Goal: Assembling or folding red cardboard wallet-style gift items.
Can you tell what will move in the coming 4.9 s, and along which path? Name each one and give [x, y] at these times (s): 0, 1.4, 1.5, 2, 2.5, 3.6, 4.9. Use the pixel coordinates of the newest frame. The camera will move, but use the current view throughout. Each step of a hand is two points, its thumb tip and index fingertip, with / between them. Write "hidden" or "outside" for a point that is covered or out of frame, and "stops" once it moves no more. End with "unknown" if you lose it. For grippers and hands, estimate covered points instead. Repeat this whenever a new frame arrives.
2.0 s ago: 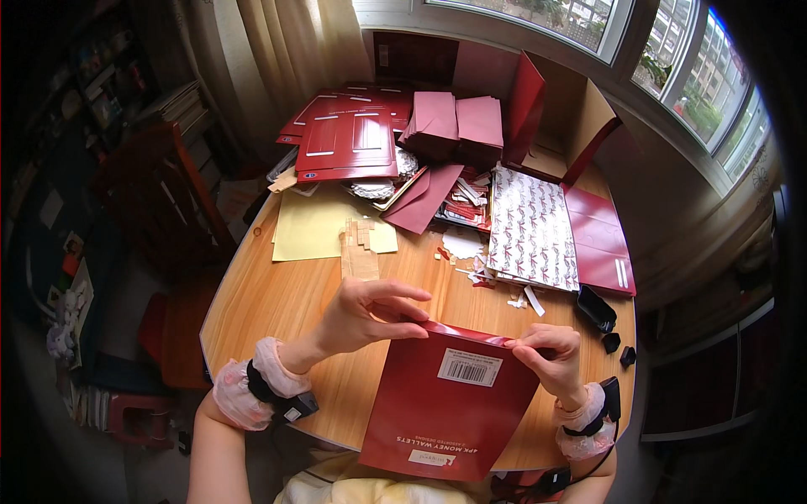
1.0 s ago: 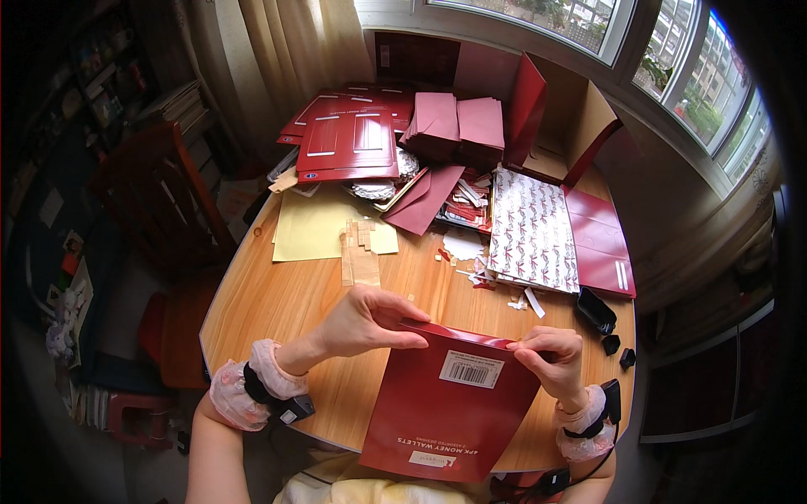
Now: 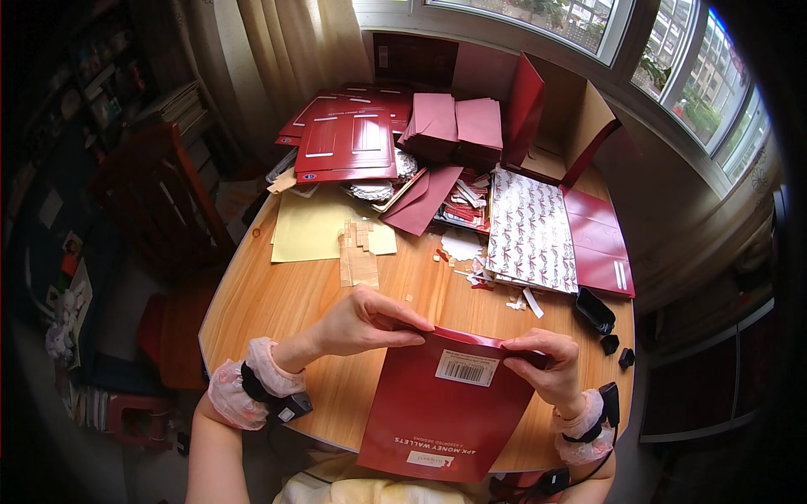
left hand: [417, 341]/[430, 325] [429, 357]/[448, 335] [429, 358]/[446, 336] [422, 359]/[432, 333] [423, 366]/[425, 340] [432, 353]/[447, 341] [434, 338]/[442, 332]

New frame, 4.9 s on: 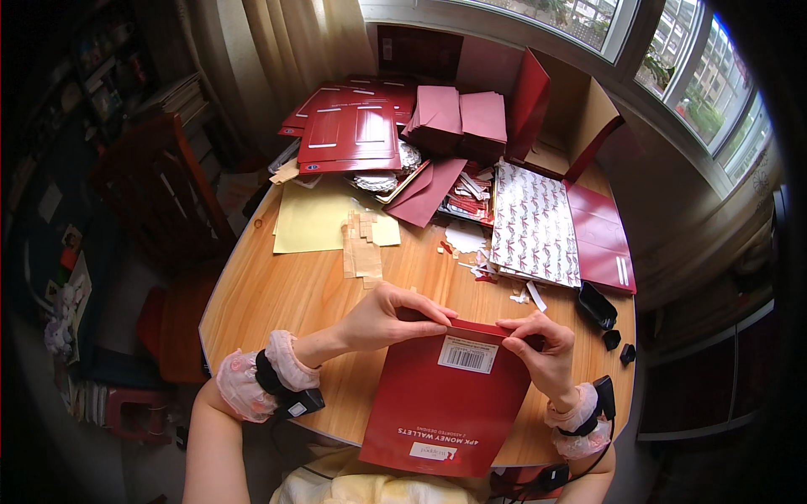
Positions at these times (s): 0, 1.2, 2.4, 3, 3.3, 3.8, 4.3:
left hand: [439, 331]/[446, 324] [431, 333]/[444, 324] [439, 343]/[454, 328] [441, 348]/[456, 326] [439, 344]/[456, 328] [435, 338]/[452, 327] [434, 337]/[450, 328]
right hand: [507, 341]/[511, 339] [508, 343]/[514, 334] [504, 351]/[512, 337] [503, 351]/[519, 341] [508, 350]/[523, 344] [520, 348]/[532, 341] [516, 354]/[523, 339]

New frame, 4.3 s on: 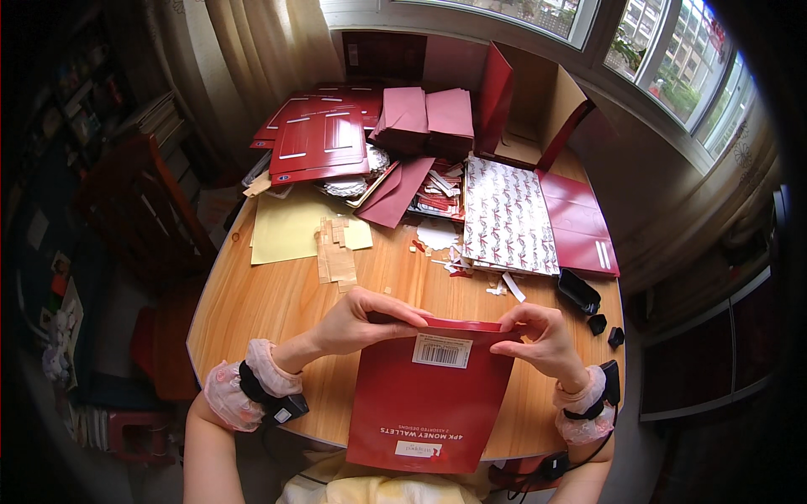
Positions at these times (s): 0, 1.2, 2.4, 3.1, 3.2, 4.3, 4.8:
left hand: [409, 335]/[424, 325] [411, 330]/[424, 323] [412, 329]/[419, 318] [413, 332]/[415, 313] [413, 334]/[416, 315] [409, 322]/[406, 316] [410, 325]/[422, 307]
right hand: [495, 346]/[501, 331] [498, 341]/[509, 331] [498, 333]/[503, 331] [501, 335]/[506, 332] [502, 335]/[506, 333] [499, 330]/[506, 328] [500, 329]/[505, 329]

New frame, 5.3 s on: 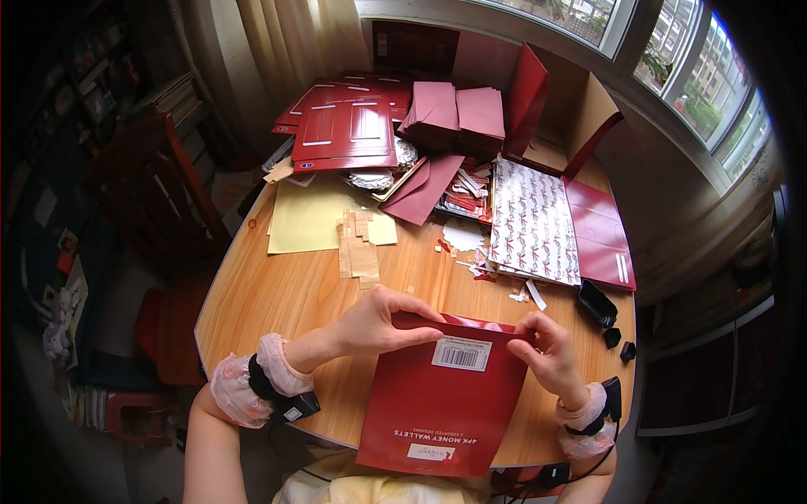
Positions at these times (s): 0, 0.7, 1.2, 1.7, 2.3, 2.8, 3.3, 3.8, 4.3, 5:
red cardboard money wallet pack with barcode: [445, 393] [445, 394] [445, 394] [445, 392] [447, 393] [440, 395] [441, 393] [439, 393] [440, 392] [459, 402]
left hand: [434, 339]/[440, 326] [438, 334]/[443, 325] [443, 335]/[452, 324] [438, 325]/[448, 317] [437, 322]/[447, 314] [434, 319]/[441, 318] [429, 322]/[437, 322] [427, 312]/[447, 322] [423, 313]/[445, 315] [472, 337]/[464, 341]
right hand: [510, 340]/[518, 339] [506, 337]/[515, 342] [509, 341]/[515, 346] [512, 327]/[519, 330] [514, 332]/[509, 325] [507, 349]/[506, 332] [512, 344]/[506, 332] [507, 334]/[500, 325] [507, 328]/[501, 322] [507, 316]/[496, 312]

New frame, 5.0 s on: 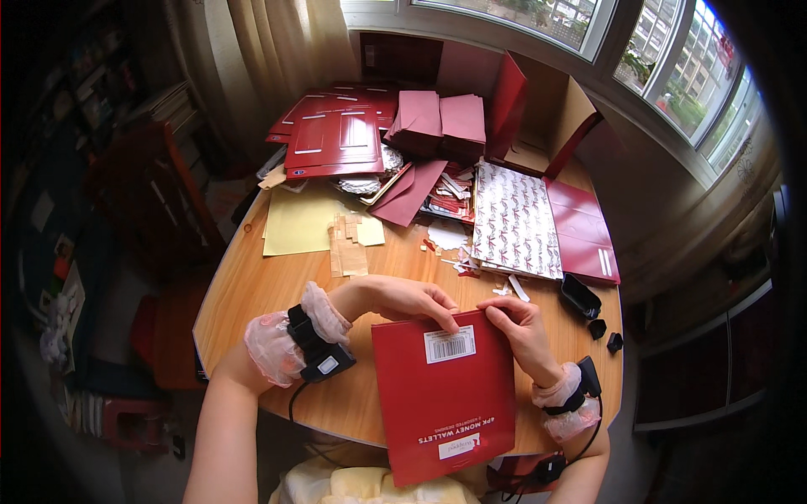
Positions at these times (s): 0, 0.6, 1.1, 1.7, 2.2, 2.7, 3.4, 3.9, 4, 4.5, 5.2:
red cardboard money wallet pack with barcode: [448, 393] [429, 212] [466, 241] [484, 247] [486, 246] [483, 248] [489, 242] [483, 251] [484, 250] [487, 251] [490, 243]
left hand: [457, 330]/[450, 335] [349, 218]/[366, 209] [434, 264]/[441, 256] [467, 274]/[472, 273] [472, 276]/[482, 274] [446, 264]/[463, 261] [418, 249]/[429, 236] [429, 275]/[438, 249] [428, 278]/[438, 254] [429, 277]/[439, 264] [435, 276]/[445, 265]
right hand: [490, 310]/[480, 307] [537, 286]/[532, 274] [477, 337]/[472, 311] [485, 315]/[498, 286] [501, 305]/[505, 288] [499, 309]/[503, 294] [525, 302]/[523, 286] [515, 309]/[516, 291] [516, 309]/[519, 289] [518, 307]/[520, 293] [540, 294]/[552, 275]

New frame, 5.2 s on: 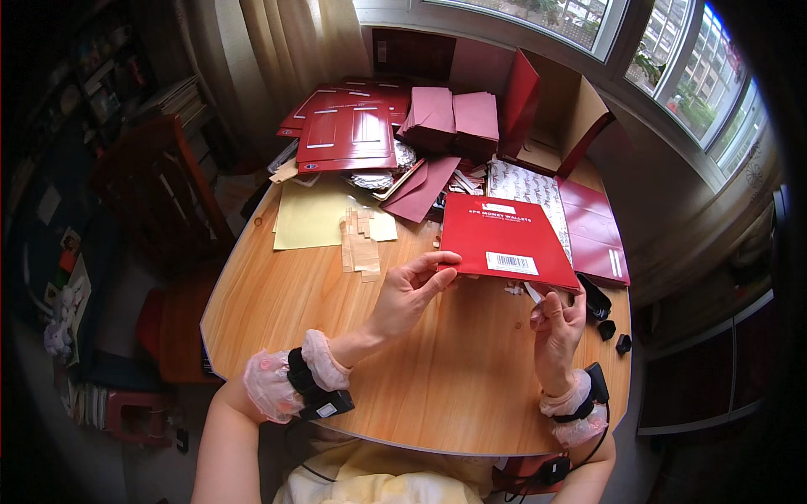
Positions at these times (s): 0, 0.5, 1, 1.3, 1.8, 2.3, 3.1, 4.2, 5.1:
red cardboard money wallet pack with barcode: [504, 239] [508, 237] [513, 239] [517, 233] [532, 242] [532, 238] [552, 259] [529, 259] [521, 254]
left hand: [450, 272]/[459, 261] [457, 277]/[466, 264] [459, 278]/[468, 264] [459, 275]/[467, 259] [481, 292]/[486, 275] [475, 284]/[482, 269] [485, 298]/[495, 285] [484, 304]/[491, 293] [487, 307]/[492, 294]
right hand: [553, 293]/[565, 274] [542, 298]/[535, 275] [538, 302]/[542, 276] [517, 313]/[525, 282] [520, 307]/[508, 280] [497, 327]/[499, 274] [525, 306]/[512, 294] [522, 302]/[504, 303] [521, 300]/[508, 302]

